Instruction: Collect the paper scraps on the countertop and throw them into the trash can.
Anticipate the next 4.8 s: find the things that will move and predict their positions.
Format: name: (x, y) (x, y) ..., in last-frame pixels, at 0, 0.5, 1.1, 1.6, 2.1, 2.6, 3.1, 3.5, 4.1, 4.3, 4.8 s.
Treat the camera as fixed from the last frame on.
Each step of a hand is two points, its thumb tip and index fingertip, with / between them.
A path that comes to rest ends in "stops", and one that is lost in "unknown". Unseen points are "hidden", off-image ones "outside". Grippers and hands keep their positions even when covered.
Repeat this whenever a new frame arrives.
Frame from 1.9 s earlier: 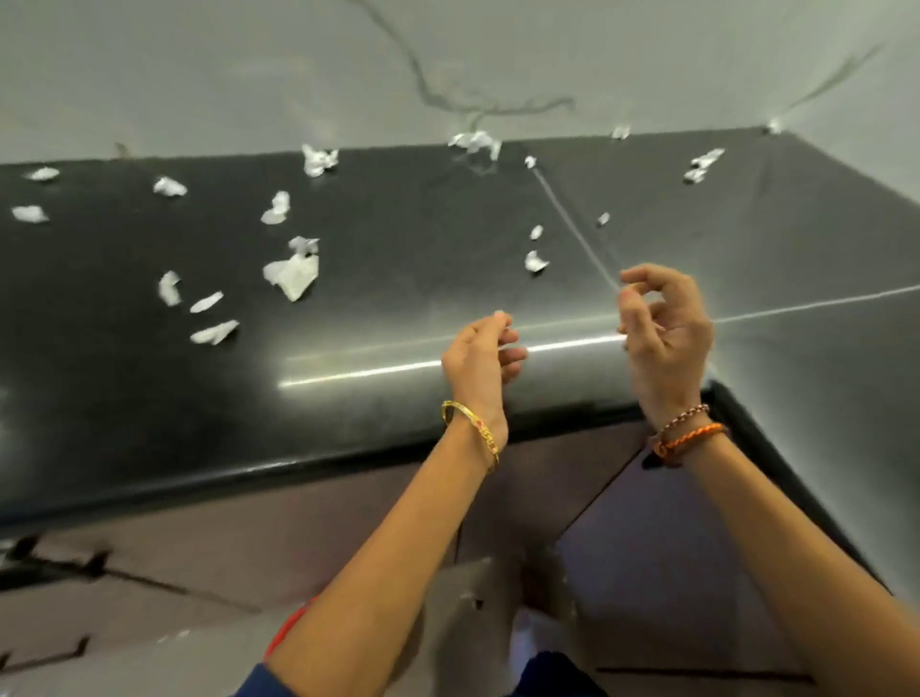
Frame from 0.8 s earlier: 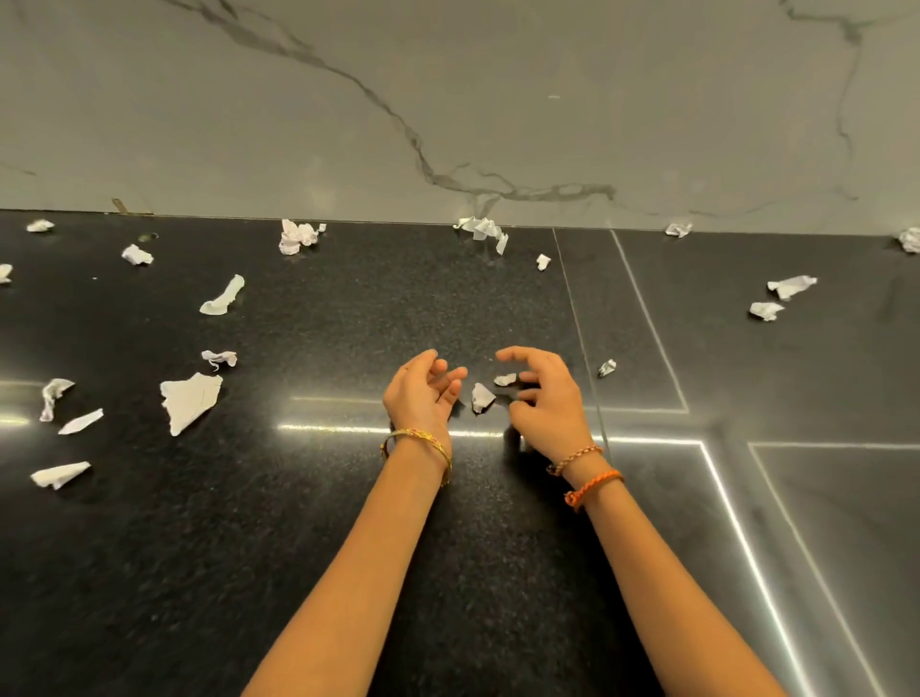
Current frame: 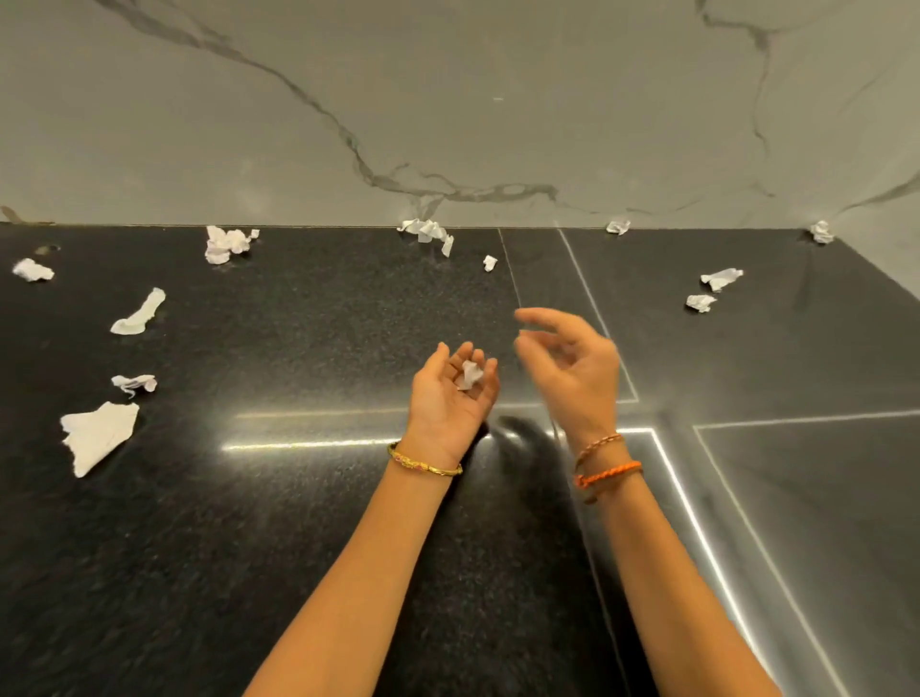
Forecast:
tiny paper scrap: (523, 372) (482, 377) hidden hidden hidden hidden hidden hidden hidden hidden hidden
oblong crumpled paper scrap: (722, 279) (722, 279) (722, 279) (684, 250) (680, 272) (693, 262) (687, 246) hidden hidden hidden hidden
crumpled paper scrap: (700, 303) (700, 303) (700, 303) (700, 303) (721, 255) (731, 296) (737, 292) (713, 247) hidden hidden hidden
crumpled paper ball: (821, 231) (821, 231) (821, 231) (821, 231) (821, 231) (821, 231) (821, 231) (821, 231) (821, 231) (802, 232) (737, 236)
left hand: (449, 341)/(476, 347) (476, 336)/(512, 344) (634, 276)/(659, 286) (660, 231)/(686, 240) (692, 242)/(701, 245) (701, 223)/(716, 227) (692, 215)/(713, 221) (718, 216)/(749, 229) (748, 208)/(758, 223) (743, 210)/(751, 222) (675, 245)/(701, 261)
right hand: (517, 340)/(516, 306) (486, 367)/(482, 352) (705, 306)/(718, 281) (691, 244)/(689, 244) (733, 251)/(729, 248) (821, 224)/(823, 214) (714, 300)/(720, 295) (719, 233)/(723, 232) (781, 227)/(799, 218) (791, 228)/(791, 225) (731, 242)/(744, 235)

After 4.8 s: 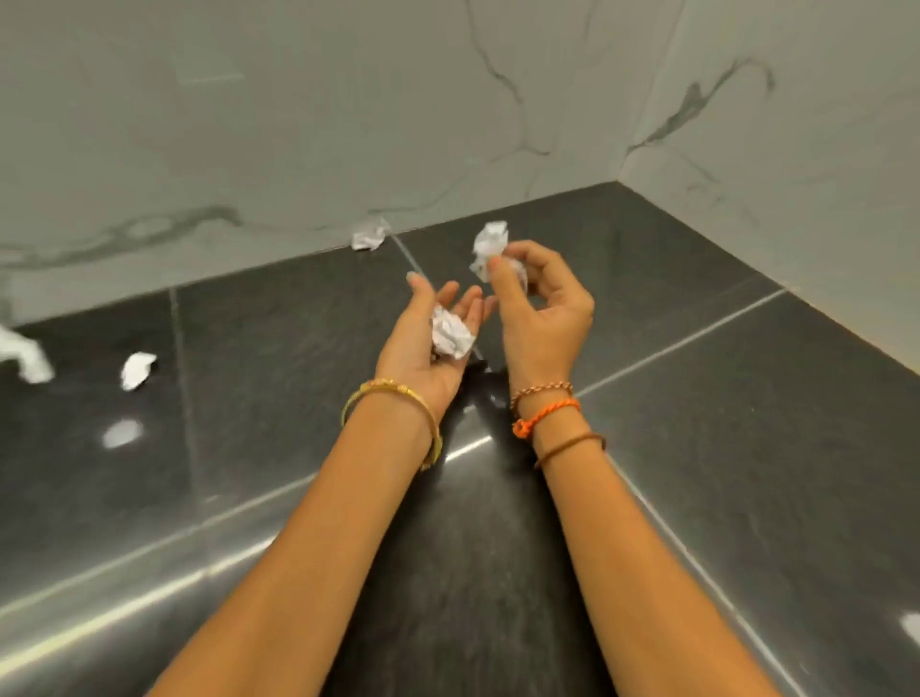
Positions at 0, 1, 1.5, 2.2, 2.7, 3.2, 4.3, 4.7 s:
small crumpled paper scrap: (369, 236) (377, 236) (108, 326) hidden hidden hidden hidden hidden
long twisted paper scrap: (22, 352) (22, 352) (22, 352) (22, 352) (22, 352) outside hidden hidden
left hand: (425, 268)/(467, 284) (76, 348)/(97, 367) outside/(43, 354) outside outside outside unknown
right hand: (490, 254)/(501, 244) (344, 229)/(375, 226) (98, 328)/(110, 310) (102, 374)/(102, 376) outside outside unknown

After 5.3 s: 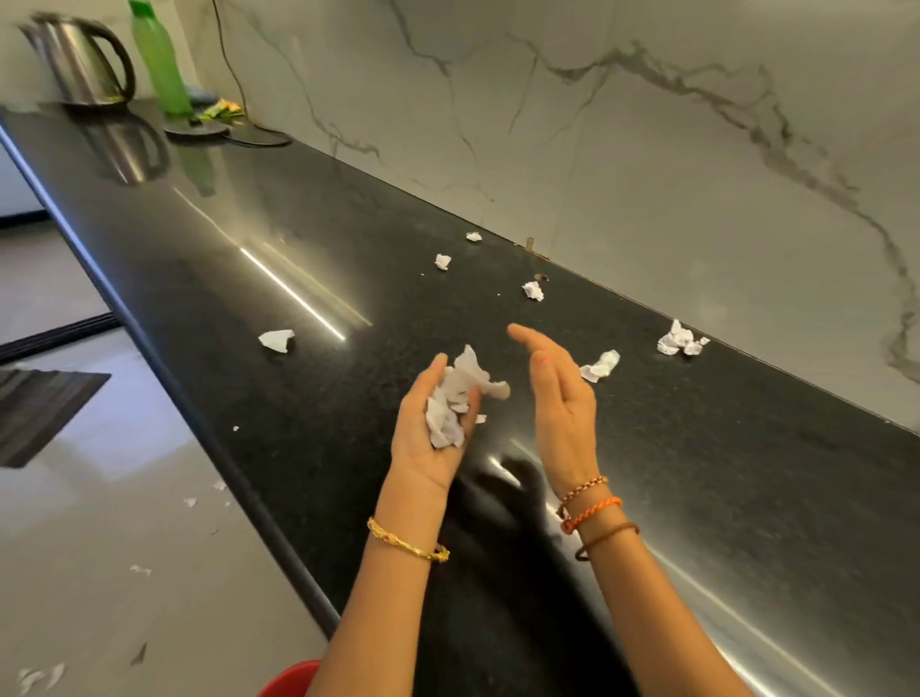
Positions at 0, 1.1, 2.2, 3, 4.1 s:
large flat paper piece: (469, 377) (359, 354) (300, 360) (321, 360) (514, 386)
curled paper scrap: (436, 382) (436, 382) (400, 373) hidden hidden
triangular paper scrap: (276, 341) (276, 341) (276, 341) (419, 339) hidden
left hand: (447, 358)/(464, 354) (350, 323)/(357, 317) (273, 325)/(283, 321) (302, 322)/(311, 327) (511, 338)/(524, 340)
right hand: (529, 345)/(508, 323) (433, 430)/(459, 437) (355, 357)/(380, 376) (427, 342)/(412, 348) (564, 357)/(600, 358)

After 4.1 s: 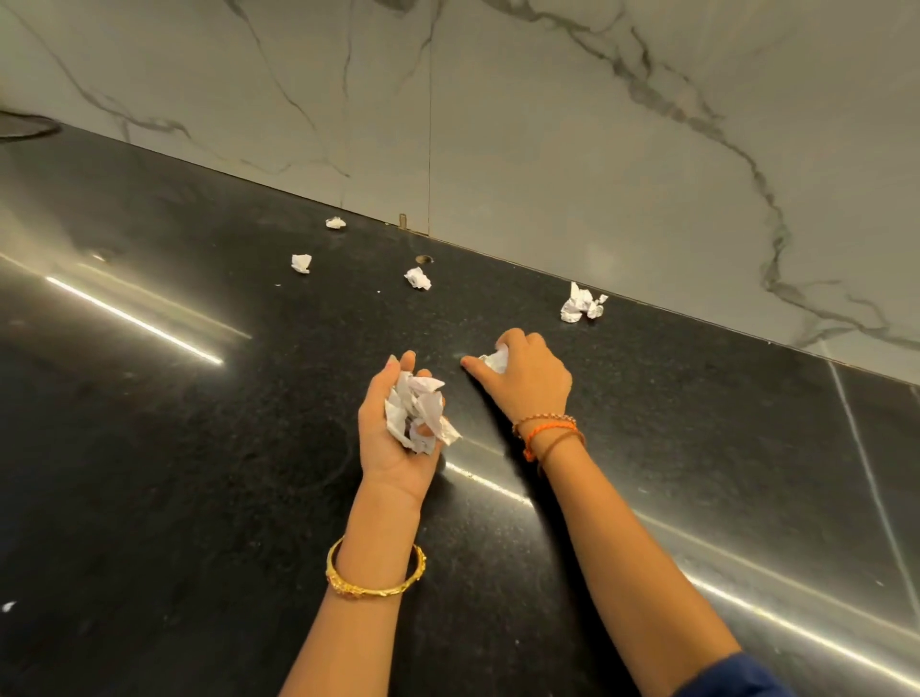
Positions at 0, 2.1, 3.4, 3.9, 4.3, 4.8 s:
large crumpled paper wad: (582, 303) (582, 303) (582, 303) (582, 303) (539, 262) (463, 310)
left hand: (399, 357)/(414, 354) outside (368, 402)/(408, 409) (479, 272)/(509, 288) (448, 277)/(483, 276) (439, 268)/(460, 268)
right hand: (467, 355)/(506, 344) outside (508, 449)/(529, 411) (546, 301)/(586, 274) (519, 247)/(519, 264) (483, 257)/(477, 240)

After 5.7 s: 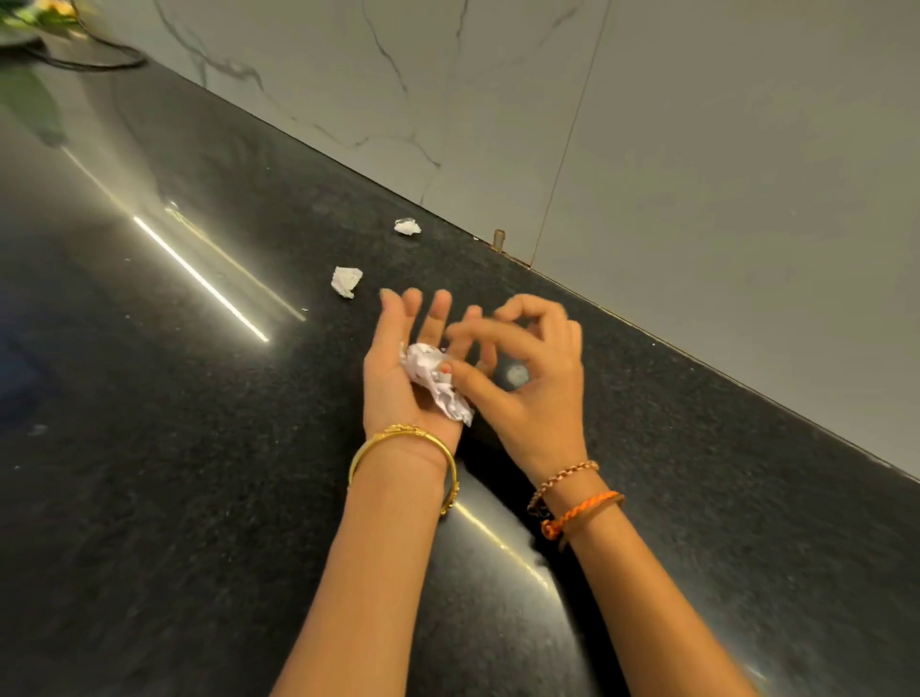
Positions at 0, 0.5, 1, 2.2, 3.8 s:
large crumpled paper wad: (446, 394) (288, 356) (269, 338) (289, 333) outside
small folded paper scrap: (346, 280) (346, 280) (331, 270) hidden hidden
left hand: (397, 287)/(426, 290) (281, 263)/(287, 270) (238, 256)/(252, 238) (254, 257)/(256, 267) outside
right hand: (441, 357)/(448, 326) (451, 370)/(464, 316) (318, 267)/(322, 261) (418, 249)/(402, 245) outside

